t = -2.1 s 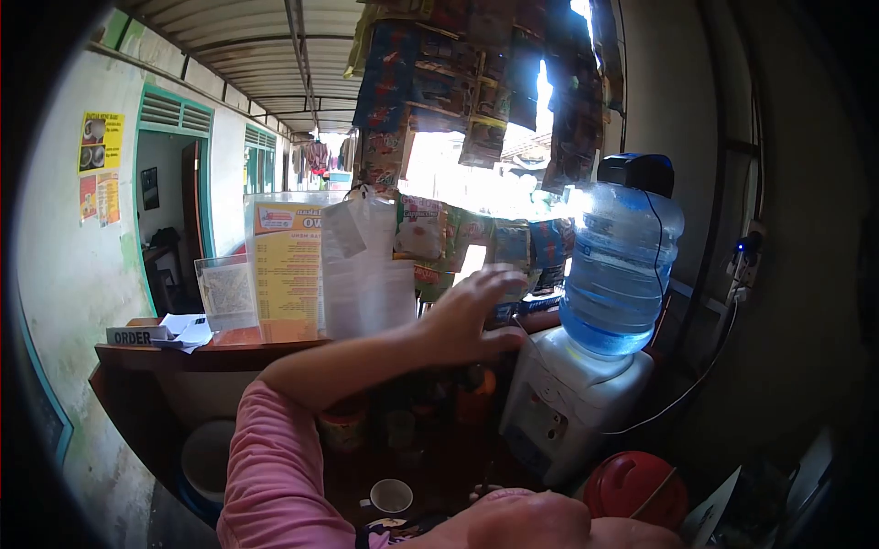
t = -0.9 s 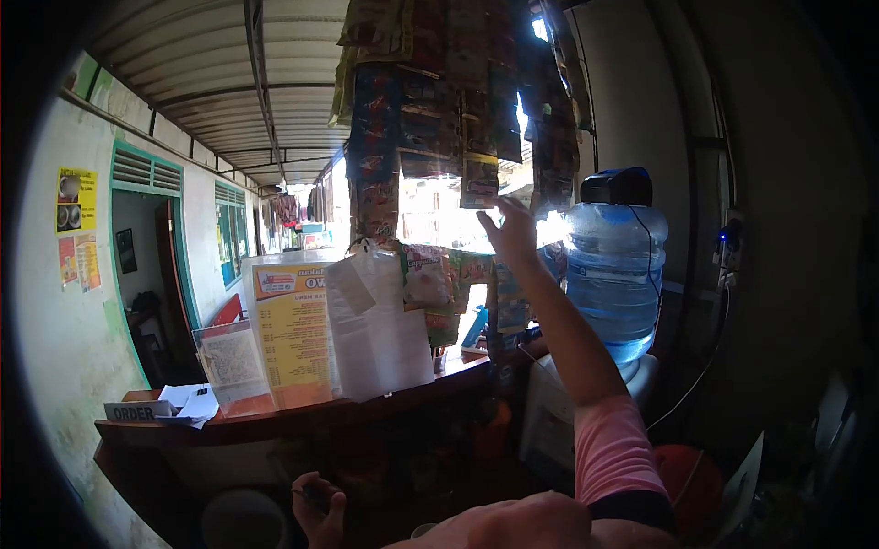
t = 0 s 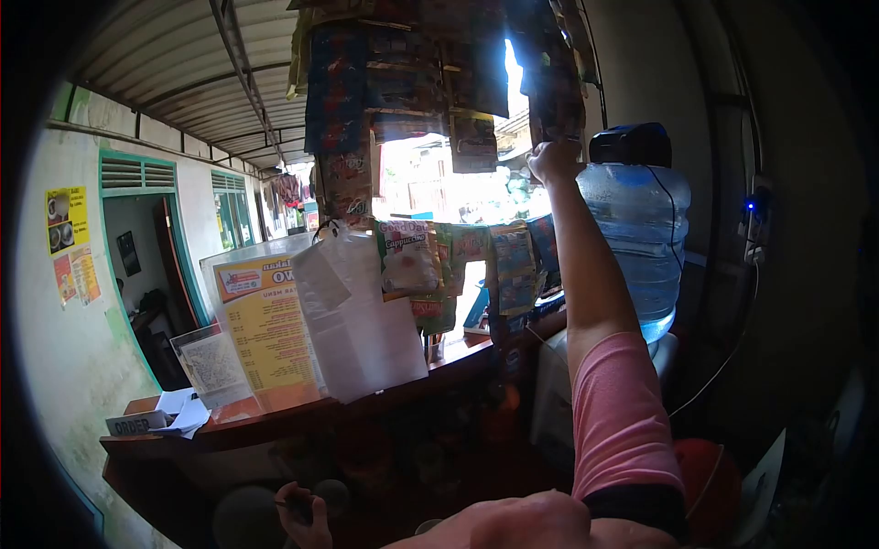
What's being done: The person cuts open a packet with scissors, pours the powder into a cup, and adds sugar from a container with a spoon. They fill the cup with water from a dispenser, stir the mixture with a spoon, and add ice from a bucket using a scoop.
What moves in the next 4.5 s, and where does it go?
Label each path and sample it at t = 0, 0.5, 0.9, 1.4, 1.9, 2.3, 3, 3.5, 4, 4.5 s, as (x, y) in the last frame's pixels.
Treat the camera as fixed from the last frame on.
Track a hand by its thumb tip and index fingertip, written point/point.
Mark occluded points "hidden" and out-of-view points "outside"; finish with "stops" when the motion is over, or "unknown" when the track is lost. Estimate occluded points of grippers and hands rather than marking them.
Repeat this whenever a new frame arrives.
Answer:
black-handled scissors: (298, 505) (303, 509) (305, 508) (301, 513) (292, 525) (286, 529) stops
left hand: (314, 497)/(288, 483) (320, 500)/(297, 486) (324, 500)/(301, 487) (324, 507)/(300, 493) (315, 518)/(289, 505) (306, 522)/(285, 509) stops
right hand: (535, 150)/(544, 143) (559, 135)/(578, 122) (517, 100)/(525, 85) (468, 118)/(456, 104) (395, 107)/(374, 71) (423, 72)/(409, 45) (432, 75)/(429, 57) (397, 104)/(390, 97) (386, 109)/(398, 104) (370, 76)/(377, 55)

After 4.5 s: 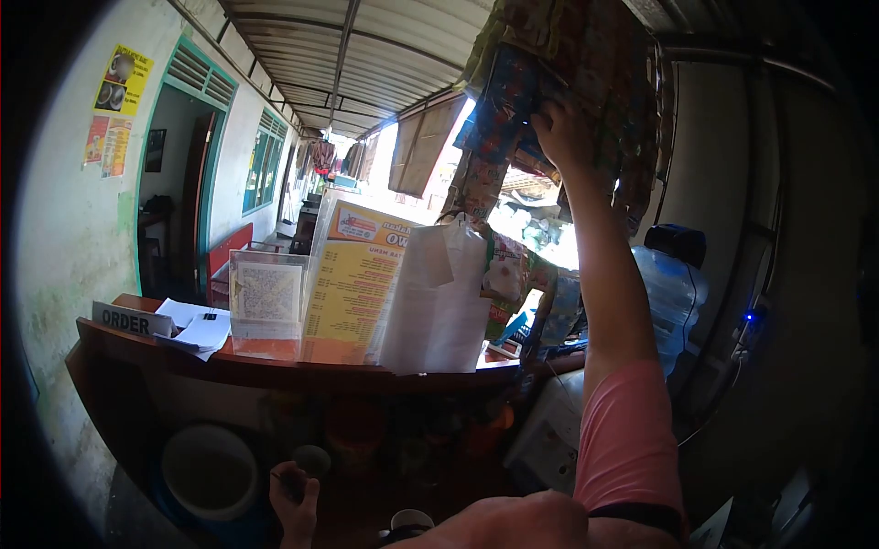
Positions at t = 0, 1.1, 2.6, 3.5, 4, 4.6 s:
black-handled scissors: (290, 486) (520, 399) (608, 197) (587, 146) (587, 144) (578, 129)
left hand: (317, 481)/(294, 465) (563, 426)/(531, 344) (573, 145)/(566, 148) (556, 155)/(557, 150) (564, 162)/(569, 152) (562, 155)/(563, 157)
right hand: (537, 114)/(548, 100) (530, 407)/(511, 370) (606, 210)/(617, 191) (581, 162)/(583, 146) (583, 157)/(593, 131) (575, 152)/(584, 126)

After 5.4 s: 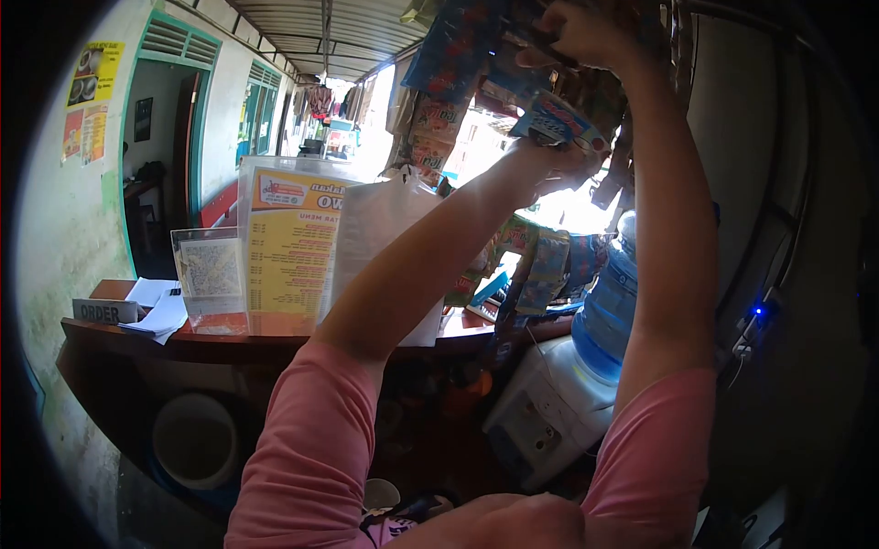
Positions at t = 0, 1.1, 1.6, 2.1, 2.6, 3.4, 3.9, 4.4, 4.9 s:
black-handled scissors: (538, 41) (406, 417) (394, 466) (461, 475) (447, 499) (432, 495) stops
blue drink powder packet: (560, 126) (365, 403) (383, 465) (402, 489) (386, 484) (380, 473) (401, 485) (375, 486) (366, 485)
left hand: (582, 157)/(586, 154) (389, 421)/(382, 403) (403, 483)/(398, 467) (412, 503)/(412, 492) (392, 496)/(390, 481) (378, 482)/(383, 472) (376, 507)/(376, 496) (340, 512)/(339, 505) (334, 511)/(333, 503)
right hand: (526, 64)/(551, 29) (397, 435)/(412, 403) (387, 480)/(402, 459) (439, 480)/(450, 479) (440, 509)/(453, 496) (429, 502)/(434, 491) (424, 492)/(423, 488) (390, 480)/(376, 468) (373, 480)/(371, 476)

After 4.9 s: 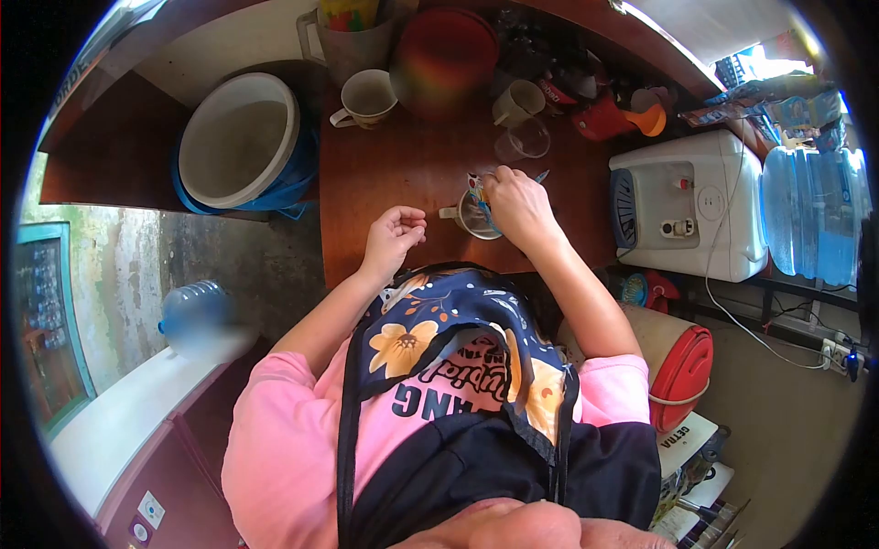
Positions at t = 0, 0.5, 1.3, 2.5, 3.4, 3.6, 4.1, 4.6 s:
blue drink powder packet: (482, 200) (484, 203) (484, 201) (494, 209) (532, 224) (516, 291) (506, 317) (501, 317)
left hand: (421, 229)/(422, 217) (426, 228)/(426, 215) (464, 188)/(473, 179) (433, 198)/(436, 185) (431, 204)/(432, 210) (405, 214)/(409, 223) (409, 215)/(406, 216) (382, 246)/(378, 217)
right hand: (496, 194)/(493, 187) (498, 196)/(496, 188) (495, 194)/(497, 186) (507, 205)/(511, 206) (551, 232)/(543, 242) (529, 303)/(525, 308) (512, 319)/(510, 320) (510, 322)/(506, 325)

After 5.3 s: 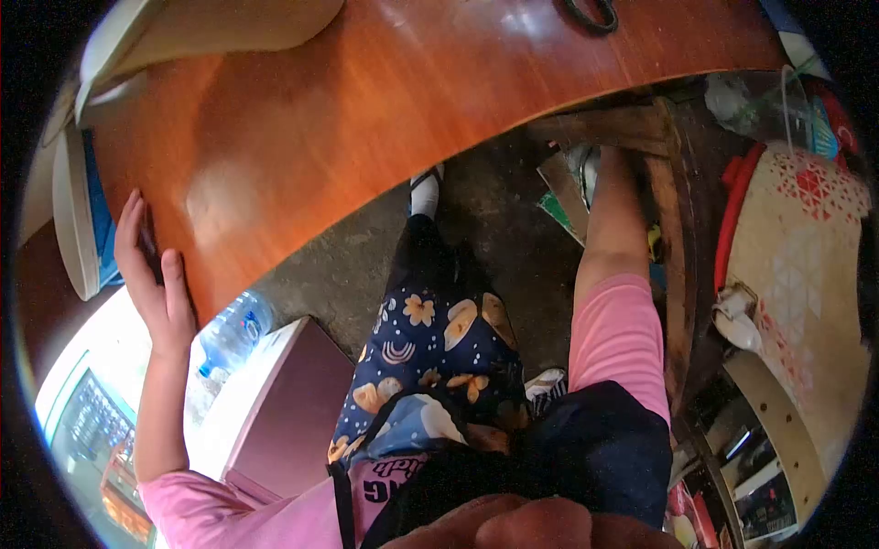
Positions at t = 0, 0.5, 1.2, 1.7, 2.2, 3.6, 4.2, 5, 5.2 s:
left hand: (169, 246)/(137, 200) (152, 263)/(124, 216) unknown
right hand: (615, 116)/(608, 120) (525, 262)/(528, 262) unknown

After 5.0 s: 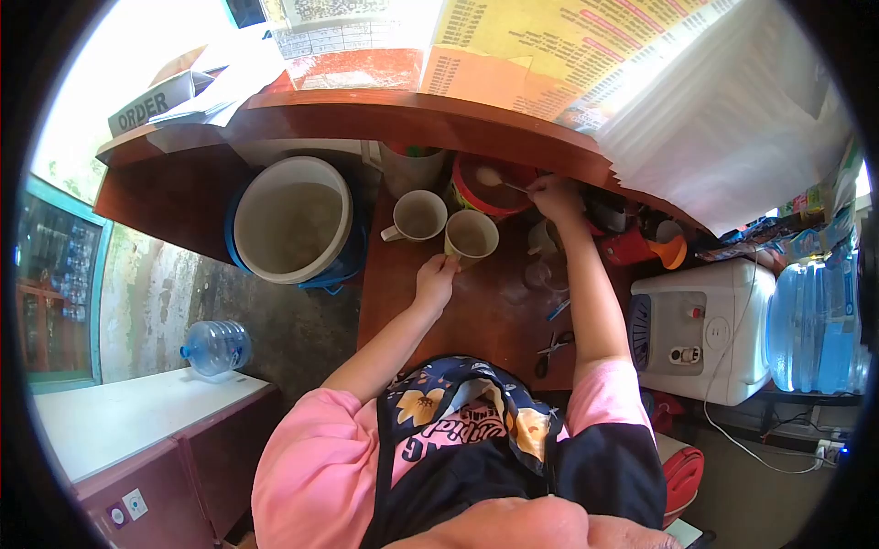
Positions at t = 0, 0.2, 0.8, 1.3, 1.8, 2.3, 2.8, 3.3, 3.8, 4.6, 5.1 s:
white mug: (471, 236) (472, 237) (470, 236) (470, 235) (468, 234) (468, 235) (536, 315) (652, 314) (672, 310) stops
left hand: (452, 256)/(456, 267) (454, 257)/(458, 267) (453, 257)/(456, 270) (451, 257)/(456, 270) (450, 256)/(454, 269) (449, 255)/(455, 266) (506, 314)/(504, 327) (637, 310)/(627, 319) (657, 308)/(650, 316) stops
right hand: (531, 194)/(531, 189) (546, 204)/(544, 202) (511, 182)/(509, 176) (542, 194)/(541, 190) (513, 187)/(511, 182) (540, 201)/(538, 194) (597, 296)/(616, 283) (663, 527)/(678, 532) (671, 541)/(681, 540) (674, 533)/(681, 528) (674, 532)/(680, 527)

